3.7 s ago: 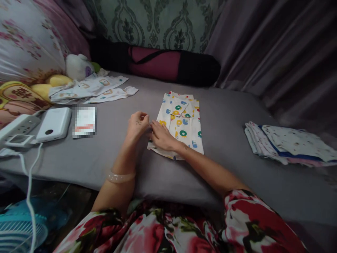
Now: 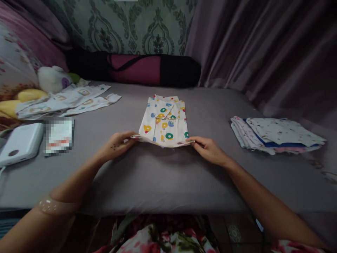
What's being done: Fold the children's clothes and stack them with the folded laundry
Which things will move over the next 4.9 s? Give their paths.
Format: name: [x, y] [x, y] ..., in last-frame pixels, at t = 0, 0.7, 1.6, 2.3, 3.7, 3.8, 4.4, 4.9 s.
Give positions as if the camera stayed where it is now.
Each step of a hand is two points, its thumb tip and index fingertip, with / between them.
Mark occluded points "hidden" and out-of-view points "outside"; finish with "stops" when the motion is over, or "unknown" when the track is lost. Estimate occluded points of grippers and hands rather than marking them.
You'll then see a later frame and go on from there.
left hand: [139, 140]/[142, 140] [141, 130]/[139, 123] [151, 131]/[154, 123] [132, 119]/[136, 116] [150, 131]/[153, 123] [155, 135]/[157, 126] [160, 139]/[159, 127] [159, 143]/[161, 139]
right hand: [192, 143]/[185, 142] [187, 135]/[189, 128] [173, 139]/[166, 131] [165, 138]/[154, 131] [166, 135]/[159, 123] [170, 135]/[164, 124] [163, 141]/[156, 130] [165, 144]/[162, 138]

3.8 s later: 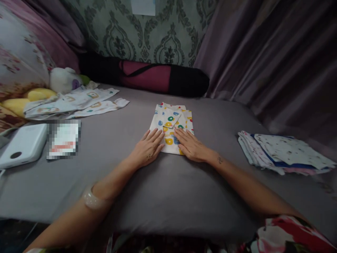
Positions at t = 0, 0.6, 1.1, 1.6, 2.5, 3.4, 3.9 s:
white child's shirt with colorful letters: [172, 128] [172, 128] [172, 128] [173, 127] [175, 125] [173, 141] [173, 140]
left hand: [163, 145]/[165, 135] [167, 150]/[166, 137] [166, 154]/[168, 150] [167, 149]/[168, 148] [150, 141]/[158, 136] [155, 131]/[154, 135] [155, 125]/[155, 126]
right hand: [178, 147]/[172, 134] [171, 152]/[164, 139] [173, 155]/[169, 149] [180, 152]/[172, 144] [198, 143]/[187, 138] [195, 136]/[190, 138] [196, 131]/[195, 134]

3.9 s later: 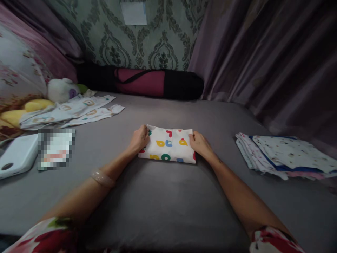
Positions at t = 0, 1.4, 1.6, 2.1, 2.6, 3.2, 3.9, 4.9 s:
left hand: [148, 130]/[148, 132] [144, 155]/[142, 147] [146, 147]/[145, 139] [166, 144]/[165, 134] [166, 143]/[165, 135] [168, 140]/[168, 133] [161, 139]/[157, 130] [144, 134]/[146, 129]
right hand: [190, 135]/[191, 138] [191, 156]/[193, 151] [189, 148]/[189, 145] [168, 147]/[166, 134] [168, 147]/[167, 134] [169, 142]/[168, 132] [177, 140]/[182, 131] [161, 145]/[163, 135]

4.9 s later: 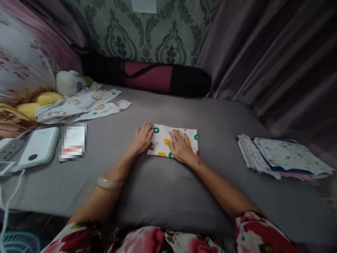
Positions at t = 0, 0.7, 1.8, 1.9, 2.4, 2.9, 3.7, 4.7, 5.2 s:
white child's shirt with colorful letters: [173, 141] [173, 141] [175, 141] [176, 137] [177, 125] [177, 129] stops
left hand: [152, 131]/[153, 126] [168, 137]/[168, 129] [165, 124]/[164, 122] [166, 118]/[165, 116] [160, 128]/[169, 127] [155, 139]/[166, 138] [171, 129]/[168, 121] [173, 124]/[172, 117] [169, 120]/[163, 115]
right hand: [169, 142]/[170, 133] [169, 139]/[171, 129] [189, 129]/[190, 128] [192, 123]/[193, 123] [195, 134]/[187, 132] [194, 147]/[182, 140] [173, 130]/[174, 122] [176, 125]/[176, 117] [185, 123]/[191, 119]

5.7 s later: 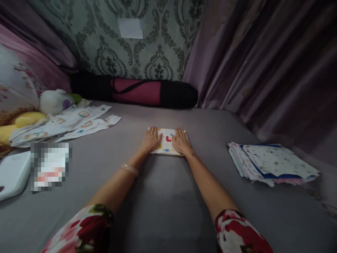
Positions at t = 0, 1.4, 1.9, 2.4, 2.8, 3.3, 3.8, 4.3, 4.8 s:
white child's shirt with colorful letters: [167, 141] [167, 141] [167, 141] [167, 142] [168, 142] [166, 142] [215, 149] [277, 156] [282, 157]
left hand: [161, 134]/[156, 128] [147, 131]/[149, 127] [142, 131]/[144, 130] [146, 136]/[143, 138] [148, 138]/[145, 139] [149, 137]/[147, 134] [198, 141]/[196, 135] [262, 151]/[259, 141] [270, 161]/[265, 148]
right hand: [174, 136]/[177, 129] [152, 135]/[155, 128] [146, 139]/[148, 130] [192, 138]/[190, 140] [184, 140]/[187, 145] [184, 141]/[183, 144] [239, 146]/[238, 148] [318, 163]/[310, 150] [324, 160]/[310, 153]

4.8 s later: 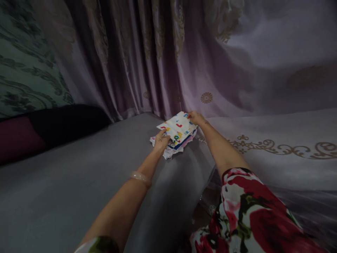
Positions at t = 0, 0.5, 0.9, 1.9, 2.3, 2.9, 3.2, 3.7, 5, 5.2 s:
left hand: [170, 137]/[167, 129] [168, 141]/[165, 133] [170, 140]/[164, 135] [124, 168]/[121, 161] [26, 224]/[24, 219] outside/[5, 239] outside/[4, 239] unknown
right hand: [191, 119]/[187, 118] [190, 124]/[185, 123] [188, 126]/[185, 125] [170, 126]/[173, 123] [163, 136]/[162, 131] [127, 155]/[124, 154] [50, 219]/[42, 217] [34, 235]/[25, 232] [35, 230]/[22, 229] [39, 214]/[37, 199]

